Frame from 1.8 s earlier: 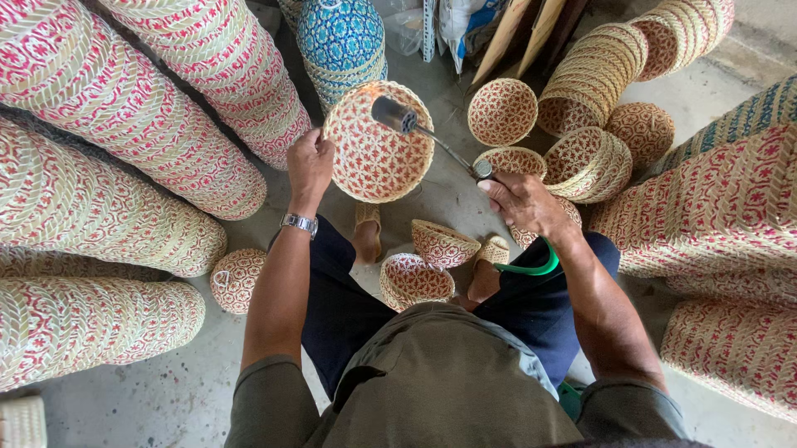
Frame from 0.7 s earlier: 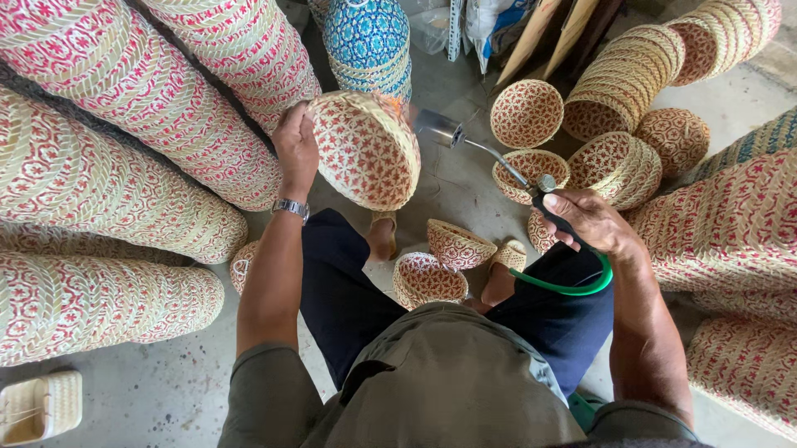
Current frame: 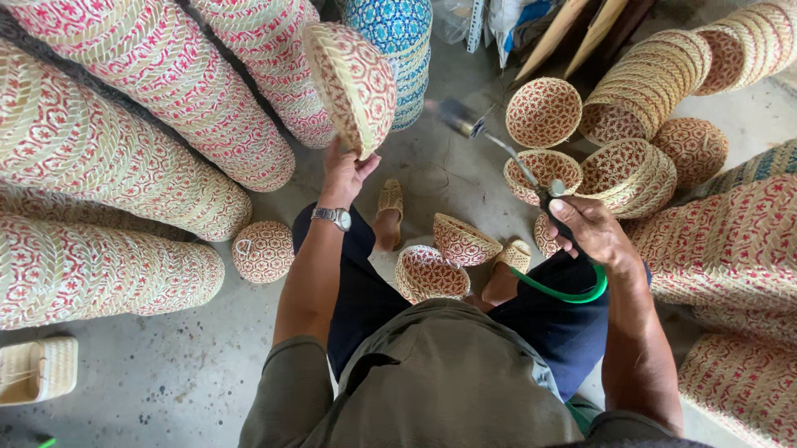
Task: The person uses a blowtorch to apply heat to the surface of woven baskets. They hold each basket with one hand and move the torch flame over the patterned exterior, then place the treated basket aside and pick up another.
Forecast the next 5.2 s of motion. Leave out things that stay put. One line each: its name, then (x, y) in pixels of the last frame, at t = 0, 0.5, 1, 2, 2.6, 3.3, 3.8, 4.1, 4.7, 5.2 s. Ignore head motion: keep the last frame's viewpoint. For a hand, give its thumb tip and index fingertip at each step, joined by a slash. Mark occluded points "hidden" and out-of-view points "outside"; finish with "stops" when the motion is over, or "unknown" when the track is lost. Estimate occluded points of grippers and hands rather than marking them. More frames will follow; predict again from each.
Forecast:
blowtorch with green hose: (521, 168) (523, 166) (486, 181) (453, 183) (520, 134) (498, 146) (511, 143) (536, 144) (547, 146) (533, 139)
red-patterned woven basket: (350, 88) (385, 140) (363, 120) (351, 118) (226, 230) (259, 261) stops
red-patterned woven basket: (464, 240) (464, 240) (464, 240) (464, 240) (464, 240) (464, 240) (464, 240) (464, 240) (464, 240) (447, 238)
left hand: (357, 146)/(349, 134) (367, 145)/(367, 149) (350, 128)/(353, 132) (307, 139)/(320, 122) (196, 273)/(193, 261) (277, 278)/(274, 283) (295, 269)/(293, 267) (322, 203)/(307, 186) (467, 274)/(483, 249) (454, 256)/(451, 245)
right hand: (555, 201)/(551, 225) (543, 201)/(535, 216) (509, 207)/(517, 231) (490, 205)/(498, 226) (534, 170)/(535, 201) (507, 180)/(517, 200) (519, 176)/(523, 202) (532, 186)/(534, 197) (543, 192)/(542, 198) (529, 185)/(534, 198)

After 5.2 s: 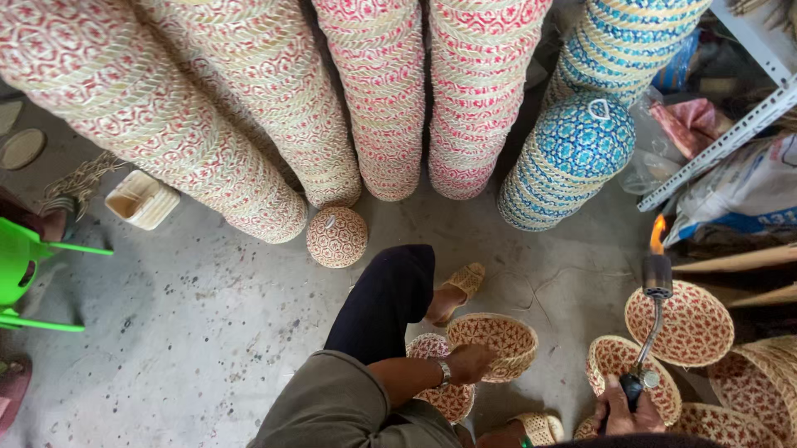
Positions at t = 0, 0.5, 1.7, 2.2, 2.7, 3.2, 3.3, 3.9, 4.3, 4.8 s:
blowtorch with green hose: (649, 343) (645, 323) (575, 351) (581, 344) (604, 354) (598, 336) (600, 329) (669, 329) (673, 338) (609, 341)
red-patterned woven basket: (493, 346) (505, 286) (454, 138) (456, 135) (456, 167) (466, 202) (460, 205) (460, 204) (467, 210) (460, 201)
left hand: (490, 371)/(494, 359) (485, 298)/(478, 297) (367, 159)/(393, 146) (361, 155)/(394, 138) (376, 153)/(402, 151) (404, 178)/(403, 192) (404, 184)/(405, 194) (412, 197)/(408, 209) (407, 195)/(411, 207) (392, 186)/(395, 204)
right hand: (613, 379)/(608, 395) (617, 363)/(604, 379) (574, 413)/(576, 422) (578, 404)/(578, 431) (601, 415)/(601, 441) (606, 394)/(601, 420) (608, 391)/(606, 418) (662, 401)/(647, 420) (667, 415)/(652, 434) (619, 418)/(616, 432)

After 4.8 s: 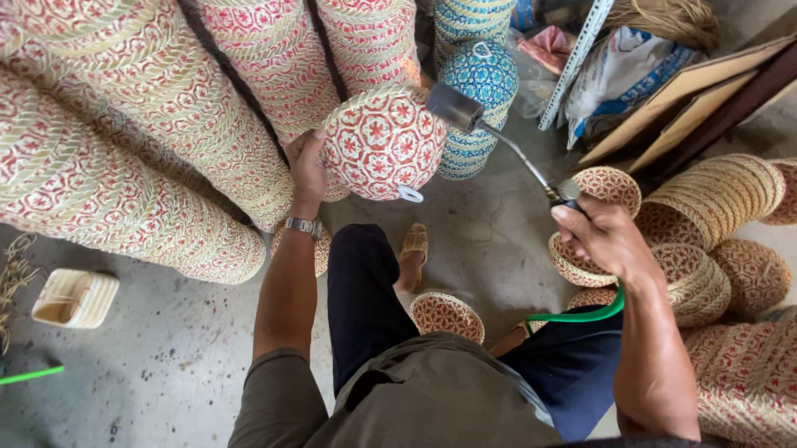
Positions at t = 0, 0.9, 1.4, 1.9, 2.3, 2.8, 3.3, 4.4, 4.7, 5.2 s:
blowtorch with green hose: (529, 165) (515, 189) (520, 185) (527, 185) (512, 180) (491, 192) (511, 200) (527, 197) (542, 175) (516, 201)
red-patterned woven basket: (384, 142) (379, 131) (372, 131) (380, 136) (390, 145) (388, 143) (382, 139) (394, 126) (409, 134) (397, 122)
left hand: (319, 133)/(328, 149) (324, 138)/(338, 134) (312, 148)/(336, 133) (318, 147)/(338, 135) (341, 151)/(355, 148) (350, 154)/(363, 142) (333, 163)/(345, 154) (336, 128)/(347, 121) (366, 136)/(375, 145) (354, 132)/(368, 122)
right hand: (558, 213)/(563, 227) (535, 228)/(551, 238) (541, 227)/(552, 246) (548, 221)/(563, 244) (537, 213)/(547, 230) (509, 228)/(526, 235) (528, 239)/(542, 253) (562, 232)/(567, 252) (565, 212)/(573, 231) (543, 233)/(553, 255)

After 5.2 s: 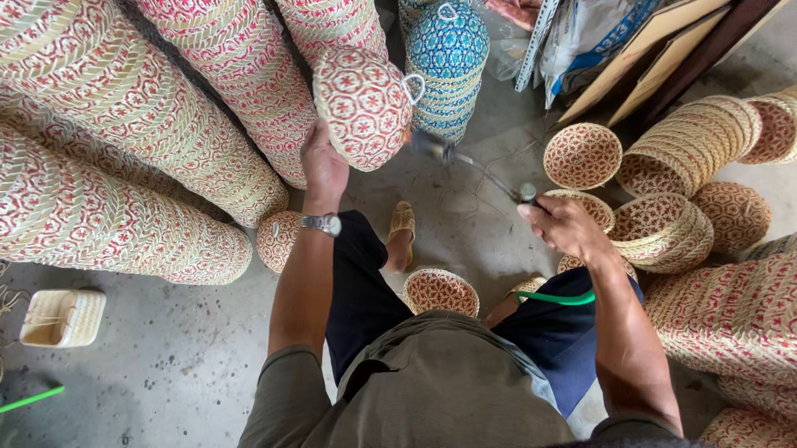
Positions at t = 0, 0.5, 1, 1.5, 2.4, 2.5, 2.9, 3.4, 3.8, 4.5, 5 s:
blowtorch with green hose: (492, 178) (492, 158) (486, 121) (520, 134) (521, 138) (497, 154) (437, 196) (473, 158) (498, 189) (445, 189) (454, 178)
red-patterned woven basket: (362, 107) (345, 107) (390, 119) (415, 142) (449, 195) (436, 175) (414, 155) (407, 161) (386, 149) (386, 125) (365, 116)
left hand: (318, 121)/(332, 109) (368, 160)/(373, 147) (390, 190)/(402, 177) (429, 210)/(440, 195) (398, 201)/(404, 198) (391, 196)/(396, 191) (381, 190)/(376, 176) (380, 196)/(368, 179) (370, 196)/(360, 181) (370, 178)/(359, 163) (356, 173)/(338, 160)
right hand: (521, 208)/(533, 229) (516, 195)/(535, 206) (504, 160)/(514, 169) (500, 178)/(512, 193) (522, 182)/(529, 190) (509, 199)/(516, 211) (469, 224)/(480, 222) (485, 195)/(500, 205) (515, 220)/(524, 229) (466, 218)/(483, 222) (476, 215)/(492, 220)

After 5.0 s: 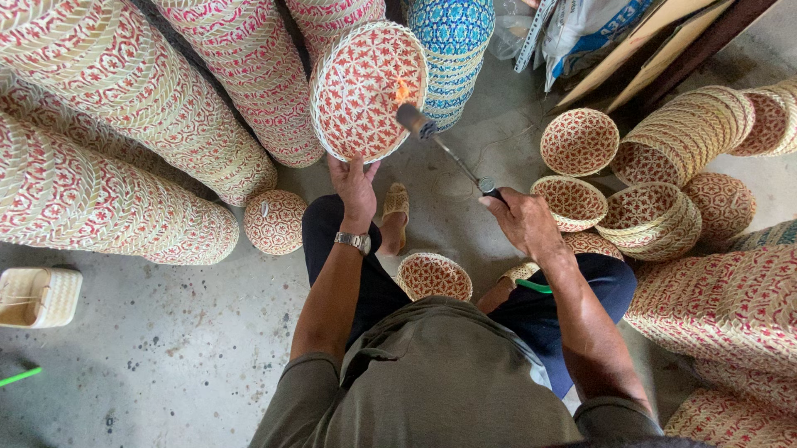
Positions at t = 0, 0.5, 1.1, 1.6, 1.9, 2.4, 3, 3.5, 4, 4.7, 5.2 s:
blowtorch with green hose: (461, 163) (482, 168) (505, 167) (500, 166) (460, 172) (540, 155) (534, 142) (542, 143) (550, 144) (544, 139) (532, 141)
red-patterned woven basket: (369, 92) (359, 92) (379, 108) (403, 124) (429, 128) (475, 206) (425, 177) (250, 208) (252, 250) (242, 223) (250, 216)
left hand: (357, 153)/(339, 138) (354, 156)/(339, 143) (357, 160)/(346, 142) (374, 167)/(371, 154) (396, 166)/(396, 158) (431, 239)/(425, 218) (422, 218)/(419, 198) (217, 252)/(216, 240) (226, 286)/(224, 278) (216, 252)/(218, 251) (254, 223)/(226, 224)
right hand: (483, 202)/(498, 208) (500, 208)/(516, 217) (528, 206)/(537, 221) (517, 203)/(530, 212) (481, 206)/(493, 207) (523, 203)/(539, 218) (534, 173)/(533, 196) (538, 174)/(539, 193) (536, 172)/(540, 185) (535, 178)/(540, 190) (521, 182)/(525, 195)

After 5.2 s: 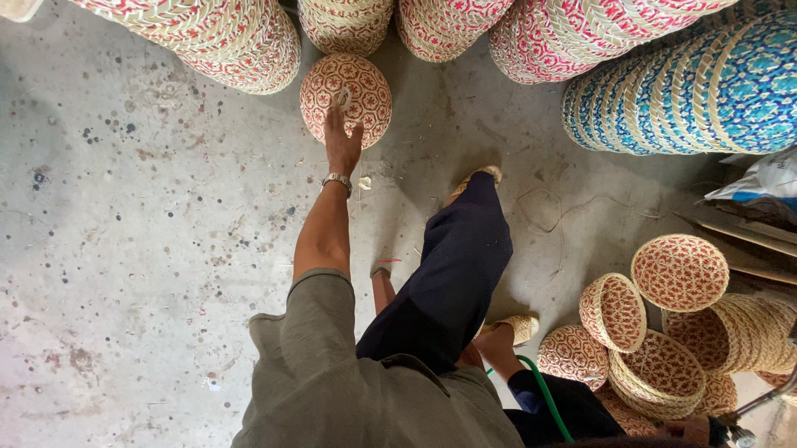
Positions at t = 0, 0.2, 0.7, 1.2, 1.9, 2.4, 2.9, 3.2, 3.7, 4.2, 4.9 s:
blowtorch with green hose: (760, 401) (762, 395) (763, 379) (777, 395) (774, 402) (747, 365) (758, 356) (753, 328) (684, 297) (644, 300) (689, 351)
red-patterned woven basket: (472, 323) (472, 323) (472, 323) (458, 302) (460, 300) (549, 296) (614, 299) (601, 289) (567, 290) (539, 295) (605, 230)
left hand: (362, 124)/(333, 97) (367, 123)/(347, 93) (521, 168)/(528, 122) (488, 284)/(492, 268) (472, 331)/(468, 320) (554, 290)/(550, 283) (609, 303)/(595, 279) (629, 314)/(611, 304) (609, 318)/(592, 324) (587, 318)/(568, 323) (568, 225)/(571, 207)
right hand: (693, 415)/(678, 421) (690, 416)/(674, 422) (694, 403)/(668, 417) (707, 412)/(687, 416) (703, 424)/(689, 428) (676, 377)/(655, 385) (689, 371)/(673, 377) (666, 348)/(657, 351) (605, 316)/(634, 331) (583, 311)/(600, 332) (651, 373)/(633, 378)

